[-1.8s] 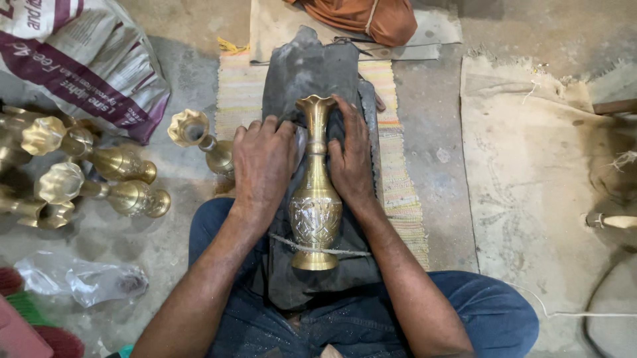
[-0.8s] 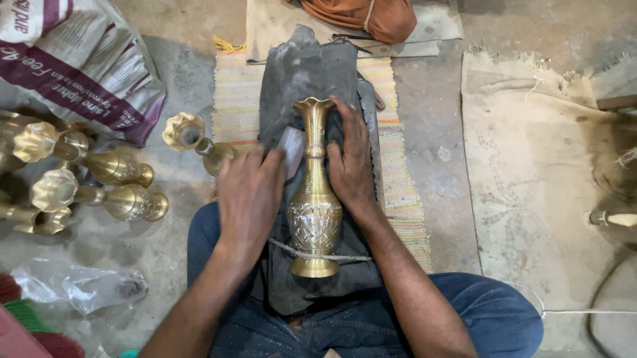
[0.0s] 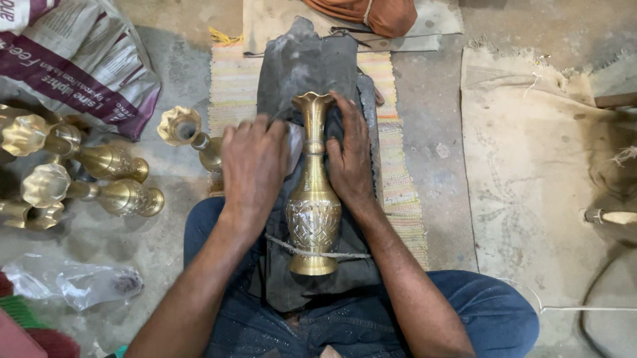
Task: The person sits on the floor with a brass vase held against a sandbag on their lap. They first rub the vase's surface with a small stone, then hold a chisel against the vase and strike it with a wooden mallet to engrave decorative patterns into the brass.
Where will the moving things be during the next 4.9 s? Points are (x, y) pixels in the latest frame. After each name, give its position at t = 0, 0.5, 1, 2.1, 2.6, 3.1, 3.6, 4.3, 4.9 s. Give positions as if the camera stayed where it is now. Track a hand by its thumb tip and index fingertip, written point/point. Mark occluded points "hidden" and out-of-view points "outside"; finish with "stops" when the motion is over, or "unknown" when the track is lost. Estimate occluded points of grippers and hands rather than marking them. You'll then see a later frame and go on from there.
small steel engraving chisel: hidden hidden hidden (310, 145) (305, 142) (301, 141) (303, 144) (298, 145) (293, 147)
left hand: (283, 142)/(278, 138) (280, 159)/(275, 153) (289, 150)/(288, 133) (308, 156)/(310, 141) (301, 153)/(307, 139) (299, 150)/(308, 139) (300, 153)/(307, 142) (297, 157)/(292, 144) (297, 157)/(292, 145)
right hand: (333, 143)/(338, 95) (333, 144)/(338, 96) (334, 134)/(350, 82) (326, 144)/(315, 130) (320, 141)/(309, 130) (316, 141)/(305, 132) (316, 141)/(304, 135) (313, 143)/(301, 135) (310, 142)/(299, 133)

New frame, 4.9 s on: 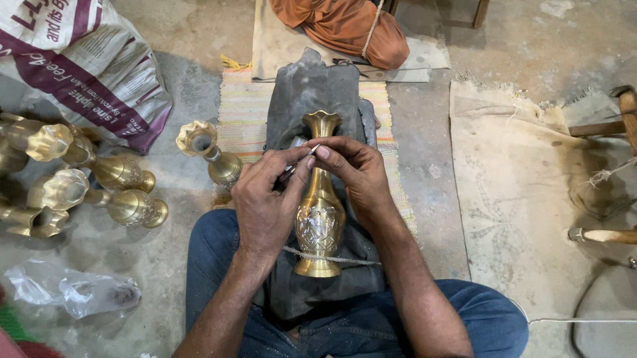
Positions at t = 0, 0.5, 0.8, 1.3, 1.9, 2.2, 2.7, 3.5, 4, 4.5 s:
small steel engraving chisel: (308, 155) (282, 158) hidden hidden hidden hidden hidden hidden hidden hidden
left hand: (312, 164)/(308, 153) (282, 164)/(281, 155) (281, 174)/(285, 156) (282, 163)/(286, 154) (288, 177)/(290, 167) (288, 178)/(293, 165) (289, 172)/(290, 163) (295, 167)/(293, 160) (296, 175)/(296, 154) (300, 168)/(299, 154)
right hand: (323, 151)/(312, 144) (347, 131)/(343, 123) (343, 132)/(352, 109) (334, 140)/(340, 107) (333, 164)/(337, 130) (335, 163)/(338, 130) (336, 162)/(338, 129) (355, 120)/(360, 86) (329, 129)/(336, 105) (331, 132)/(339, 108)

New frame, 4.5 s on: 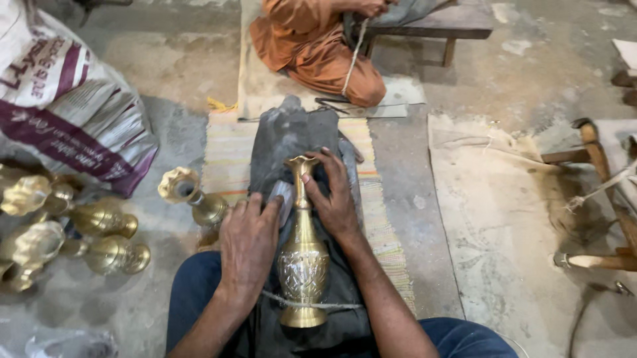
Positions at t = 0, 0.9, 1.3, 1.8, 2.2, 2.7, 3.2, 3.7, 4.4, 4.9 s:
left hand: (276, 215)/(275, 200) (266, 203)/(264, 195) (270, 202)/(267, 191) (264, 209)/(264, 196) (265, 202)/(264, 192) (263, 204)/(263, 195) (263, 209)/(264, 194) (266, 214)/(265, 203) (268, 209)/(268, 195) (272, 214)/(270, 197)
right hand: (306, 177)/(313, 154) (301, 177)/(307, 154) (301, 179)/(307, 157) (302, 178)/(308, 156) (303, 178)/(309, 157) (304, 175)/(312, 153) (305, 171)/(315, 149) (307, 172)/(315, 152) (309, 174)/(319, 152) (330, 197)/(326, 156)

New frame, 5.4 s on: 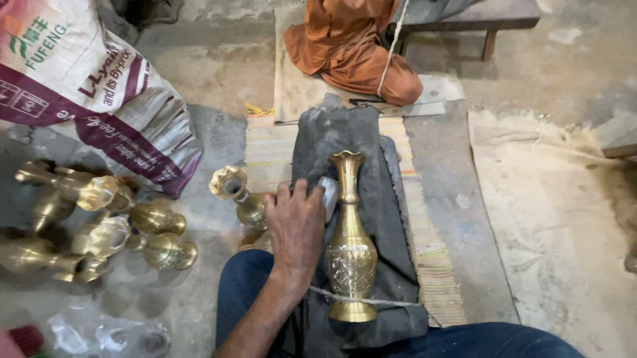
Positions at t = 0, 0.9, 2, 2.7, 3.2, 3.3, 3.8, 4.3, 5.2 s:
left hand: (314, 214)/(312, 205) (314, 222)/(313, 207) (314, 211)/(314, 198) (314, 197)/(315, 183) (308, 209)/(307, 196) (306, 218)/(304, 203) (309, 208)/(312, 191) (313, 195)/(315, 184) (315, 206)/(315, 193)
right hand: outside (352, 244)/(363, 261) (386, 187)/(391, 171) (358, 196)/(365, 159) stops

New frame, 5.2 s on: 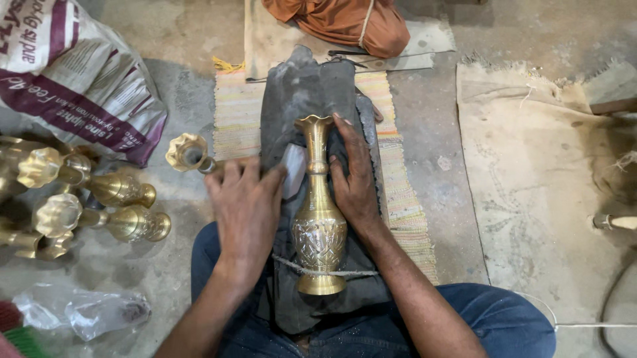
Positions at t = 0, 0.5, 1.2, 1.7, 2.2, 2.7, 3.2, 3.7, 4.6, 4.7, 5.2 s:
left hand: (283, 174)/(283, 159) (281, 185)/(281, 170) (280, 180)/(283, 165) (281, 190)/(279, 172) (281, 181)/(284, 166) (292, 165)/(291, 153) (284, 167)/(288, 155) (281, 181)/(282, 163) (280, 184)/(286, 174) (280, 187)/(286, 177) (280, 186)/(279, 177)
right hand: (335, 161)/(339, 118) (335, 161)/(339, 119) (334, 160)/(338, 118) (334, 160)/(339, 118) (334, 161)/(338, 119) (334, 161)/(338, 119) (332, 159)/(338, 116) (333, 158)/(338, 114) (306, 183)/(301, 170) (302, 180)/(299, 171) (298, 180)/(294, 173)

